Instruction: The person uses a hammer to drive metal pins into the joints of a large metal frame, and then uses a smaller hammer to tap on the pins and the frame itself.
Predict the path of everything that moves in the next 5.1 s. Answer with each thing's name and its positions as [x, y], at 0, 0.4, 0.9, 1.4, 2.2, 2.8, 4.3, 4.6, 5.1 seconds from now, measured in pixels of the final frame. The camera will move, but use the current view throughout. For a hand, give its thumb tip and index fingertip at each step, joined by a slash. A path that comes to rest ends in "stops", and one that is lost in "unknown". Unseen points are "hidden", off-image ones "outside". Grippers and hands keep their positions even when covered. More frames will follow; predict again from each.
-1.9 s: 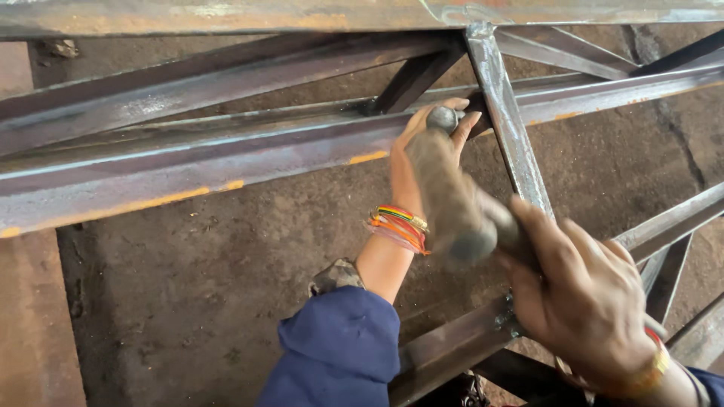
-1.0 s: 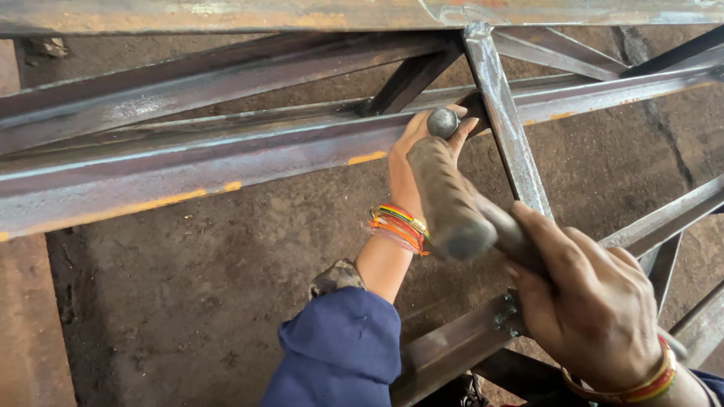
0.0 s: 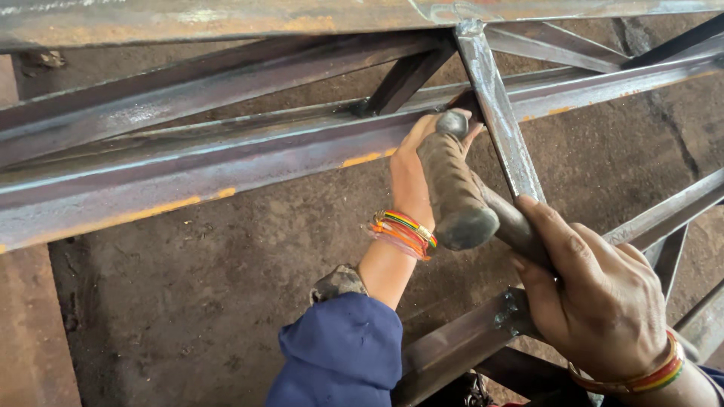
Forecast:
steel hammer: [507, 223] [522, 211] [602, 158] [557, 201] [478, 235] [474, 224] [450, 229] [478, 249] [509, 294]
steel chisel: [454, 123] [447, 128] [440, 135] [439, 130] [419, 150] [428, 156] [417, 153] [408, 152] [468, 182]
left hand: [473, 131]/[458, 120] [455, 150]/[460, 124] [464, 132]/[453, 116] [457, 137]/[453, 111] [435, 141]/[432, 130] [442, 150]/[437, 139] [435, 151]/[430, 139] [428, 150]/[423, 140] [464, 182]/[483, 163]
right hand: [519, 256]/[529, 190] [519, 239]/[532, 182] [602, 221]/[624, 179] [536, 225]/[554, 171] [495, 261]/[502, 201] [491, 260]/[492, 204] [476, 264]/[476, 202] [507, 290]/[512, 232] [536, 336]/[546, 281]

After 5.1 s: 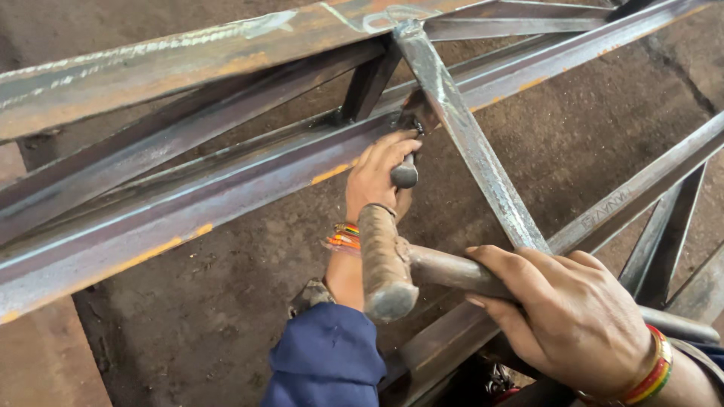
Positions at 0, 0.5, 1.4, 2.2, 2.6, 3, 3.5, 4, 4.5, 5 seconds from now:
steel hammer: [452, 271] [456, 294] [436, 280] [469, 234] [468, 246] [472, 278] [468, 279] [477, 275] [467, 242] [471, 277]
steel chisel: [407, 164] [408, 181] [411, 189] [406, 181] [405, 181] [402, 176] [407, 187] [406, 184] [415, 192] [416, 192]
left hand: [406, 164]/[416, 142] [402, 188]/[418, 158] [408, 185]/[416, 161] [405, 181]/[416, 151] [401, 180]/[416, 143] [395, 180]/[412, 144] [408, 185]/[415, 156] [401, 187]/[412, 152] [408, 183]/[422, 154] [413, 187]/[425, 158]
right hand: [483, 308]/[484, 252] [486, 316]/[482, 259] [472, 300]/[468, 257] [508, 266]/[495, 225] [503, 259]/[490, 221] [488, 256]/[476, 222] [500, 284]/[483, 240] [498, 263]/[484, 229] [493, 256]/[486, 219] [509, 286]/[488, 238]

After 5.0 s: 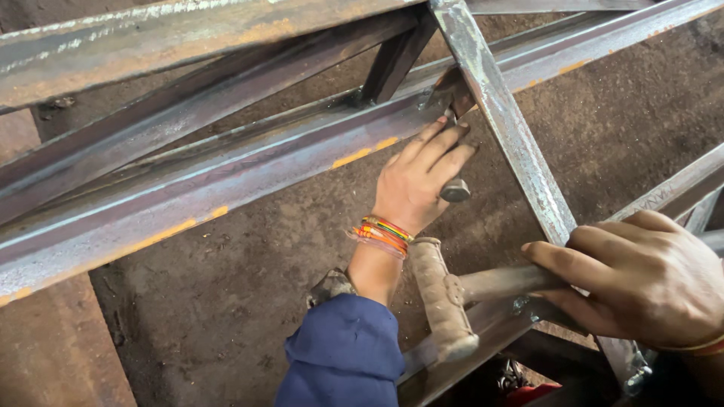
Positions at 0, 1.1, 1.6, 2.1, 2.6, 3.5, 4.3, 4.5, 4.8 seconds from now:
steel hammer: [507, 283] outside outside outside outside outside outside outside outside
steel chisel: [455, 183] [415, 171] [264, 367] outside [423, 386] [535, 247] [519, 242] [544, 230] [524, 250]
left hand: [453, 177]/[470, 147] [431, 165]/[433, 143] [283, 371]/[279, 344] outside [438, 383]/[429, 354] [542, 266]/[522, 238] [525, 260]/[506, 240] [548, 247]/[536, 225] [524, 264]/[512, 243]
right hand: [551, 297]/[533, 242] [713, 278]/[705, 279] outside outside outside outside outside outside outside

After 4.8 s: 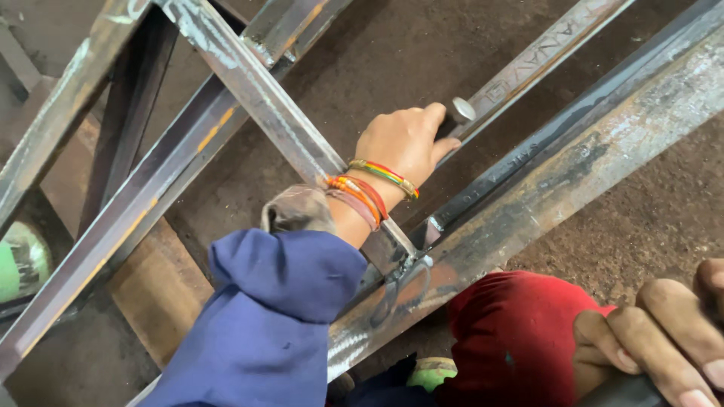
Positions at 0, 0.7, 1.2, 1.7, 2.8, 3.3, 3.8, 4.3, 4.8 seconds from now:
steel hammer: [624, 393] outside outside hidden [697, 124] outside [620, 122] outside [590, 141]
steel chisel: [454, 119] [404, 128] [388, 146] [379, 136] [388, 110] [380, 107] [384, 117] [379, 130] [388, 127]
left hand: [459, 137]/[432, 120] [427, 146]/[399, 122] [411, 155]/[389, 145] [403, 144]/[388, 130] [412, 125]/[395, 102] [404, 128]/[386, 115] [411, 130]/[393, 110] [407, 140]/[388, 140] [415, 141]/[399, 139]
right hand: outside outside outside outside [595, 213]/[634, 176] [723, 259]/outside [566, 217]/[623, 175] [694, 213]/outside [560, 229]/[627, 195]

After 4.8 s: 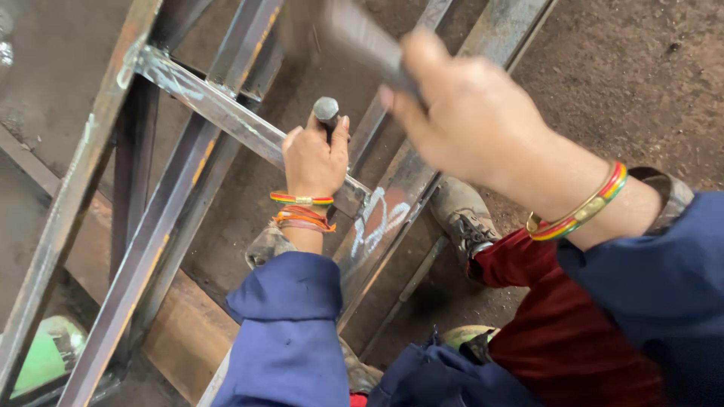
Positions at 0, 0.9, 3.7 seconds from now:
steel hammer: [379, 54] [388, 74] [454, 172]
steel chisel: [328, 119] [336, 135] [254, 351]
left hand: [346, 121]/[340, 127] [355, 134]/[344, 142] [264, 343]/[260, 340]
right hand: [391, 103]/[419, 78] [395, 113]/[425, 94] outside/[531, 45]

